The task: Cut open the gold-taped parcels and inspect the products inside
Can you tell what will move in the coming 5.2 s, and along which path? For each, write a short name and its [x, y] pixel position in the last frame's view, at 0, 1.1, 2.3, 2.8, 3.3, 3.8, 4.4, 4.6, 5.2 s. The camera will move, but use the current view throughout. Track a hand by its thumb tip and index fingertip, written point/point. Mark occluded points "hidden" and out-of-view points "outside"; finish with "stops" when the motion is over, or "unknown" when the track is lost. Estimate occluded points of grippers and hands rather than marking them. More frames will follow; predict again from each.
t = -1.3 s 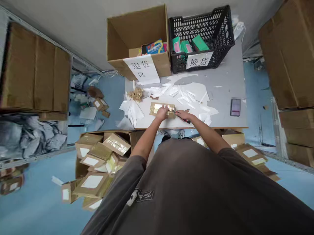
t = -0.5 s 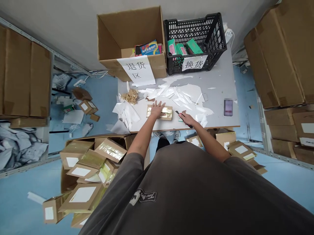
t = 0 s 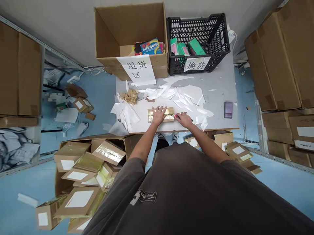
red and black utility knife: [179, 117] [196, 109] [174, 115] [176, 111] [173, 117] [177, 118] [178, 125] [178, 130] [179, 123]
left hand: [167, 114]/[166, 107] [165, 114]/[165, 107] [158, 122]/[164, 120] [164, 123]/[164, 116] [163, 124]/[163, 114] [164, 124]/[164, 115] [163, 125]/[163, 116] [163, 125]/[163, 116] [163, 117]/[162, 108]
right hand: [175, 118]/[177, 116] [192, 108]/[192, 109] [167, 117]/[173, 115] [171, 111]/[173, 111] [171, 118]/[171, 117] [174, 119]/[175, 120] [171, 122]/[174, 124] [170, 125]/[173, 128] [177, 121]/[177, 124]

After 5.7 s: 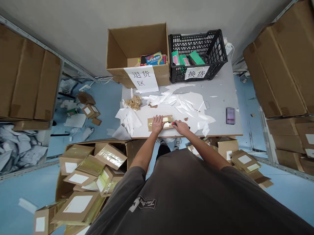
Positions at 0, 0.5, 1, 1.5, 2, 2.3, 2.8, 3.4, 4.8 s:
small gold-taped cardboard parcel: [160, 123] [161, 122] [161, 123] [161, 122] [155, 119] stops
red and black utility knife: [176, 125] [198, 117] [187, 124] stops
left hand: [166, 123]/[163, 115] [165, 122]/[163, 116] [166, 121]/[163, 116] [161, 121]/[159, 116] [140, 122]/[138, 116] [144, 125]/[147, 121] [147, 130]/[149, 130] [151, 138]/[152, 123] [152, 134]/[144, 120]
right hand: [173, 125]/[175, 123] [196, 117]/[198, 118] [188, 118]/[189, 118] [168, 120]/[173, 118] [156, 112]/[162, 109] [151, 120]/[157, 110] [155, 121]/[157, 120] [152, 122]/[150, 121] [147, 127]/[150, 118]

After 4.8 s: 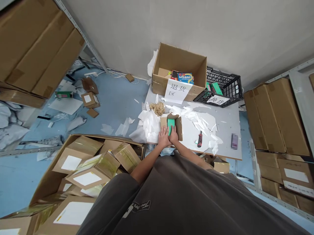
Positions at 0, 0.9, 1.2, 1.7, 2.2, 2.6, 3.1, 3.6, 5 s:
small gold-taped cardboard parcel: [171, 128] [168, 122] [165, 121] stops
green product box with white top: [171, 126] [183, 124] [206, 126] [198, 129] [199, 131] [198, 131] [197, 132] [196, 132] [203, 131]
left hand: [173, 142]/[168, 127] [178, 128]/[185, 122] [192, 129]/[196, 120] [192, 134]/[192, 127] [195, 134]/[195, 127] [192, 130]/[194, 126] [191, 130]/[192, 126] [193, 130]/[191, 124] [197, 133]/[201, 126]
right hand: [168, 134]/[171, 126] [183, 131]/[183, 120] [209, 127]/[204, 120] [193, 133]/[195, 126] [193, 135]/[193, 128] [191, 135]/[193, 129] [191, 135]/[193, 129] [191, 135]/[193, 129] [200, 125]/[197, 126]

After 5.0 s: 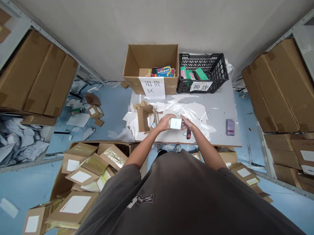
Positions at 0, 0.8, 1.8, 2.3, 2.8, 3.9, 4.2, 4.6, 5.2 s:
pale blue tumbler: hidden hidden hidden hidden [175, 124] [177, 115] [176, 111] [174, 106] [176, 105]
left hand: [174, 126]/[176, 118] [176, 129]/[176, 118] [175, 123]/[179, 120] [175, 131]/[175, 118] [176, 130]/[174, 121] [177, 131]/[172, 113] [177, 124]/[172, 105] [177, 121]/[167, 101] [178, 121]/[170, 100]
right hand: [179, 117]/[178, 118] [174, 129]/[177, 122] stops

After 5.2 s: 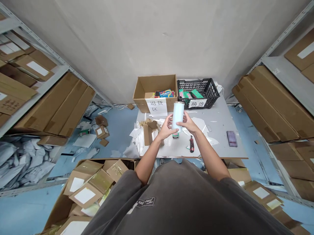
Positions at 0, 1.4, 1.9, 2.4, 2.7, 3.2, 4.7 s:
green product box with white top: [176, 134] hidden [175, 126] [176, 129] [178, 131] [176, 135] [177, 136]
pale blue tumbler: [178, 116] [177, 122] [186, 126] [190, 127] [187, 124] [180, 127] [178, 135]
left hand: [180, 129]/[173, 113] [179, 133]/[173, 116] [176, 127]/[174, 121] [175, 129]/[175, 122] [175, 133]/[178, 131] [175, 140]/[177, 139] [176, 139]/[180, 131]
right hand: [175, 123]/[179, 109] [177, 124]/[180, 112] [186, 125]/[189, 117] [190, 128]/[194, 121] [187, 124]/[191, 118] [178, 129]/[183, 122] [179, 140]/[176, 129]

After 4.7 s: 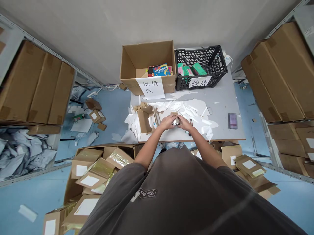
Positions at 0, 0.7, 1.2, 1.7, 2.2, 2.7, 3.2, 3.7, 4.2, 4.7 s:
green product box with white top: [175, 122] [176, 122] [174, 123] [175, 122] [175, 124] [175, 123] [176, 123] [175, 123] [176, 122] [177, 111]
left hand: [174, 126]/[178, 118] [171, 125]/[179, 121] [168, 119]/[168, 117] [176, 125]/[173, 117] [175, 127]/[174, 123] [174, 128]/[175, 124] [175, 126]/[175, 124] [175, 129]/[175, 124] [174, 127]/[171, 120] [177, 118]/[172, 112]
right hand: [177, 126]/[174, 115] [179, 127]/[175, 116] [179, 128]/[174, 115] [177, 129]/[178, 122] [178, 127]/[178, 122] [178, 127]/[176, 124] [178, 127]/[176, 125] [178, 128]/[176, 125] [175, 126]/[177, 118] [176, 117]/[179, 112]

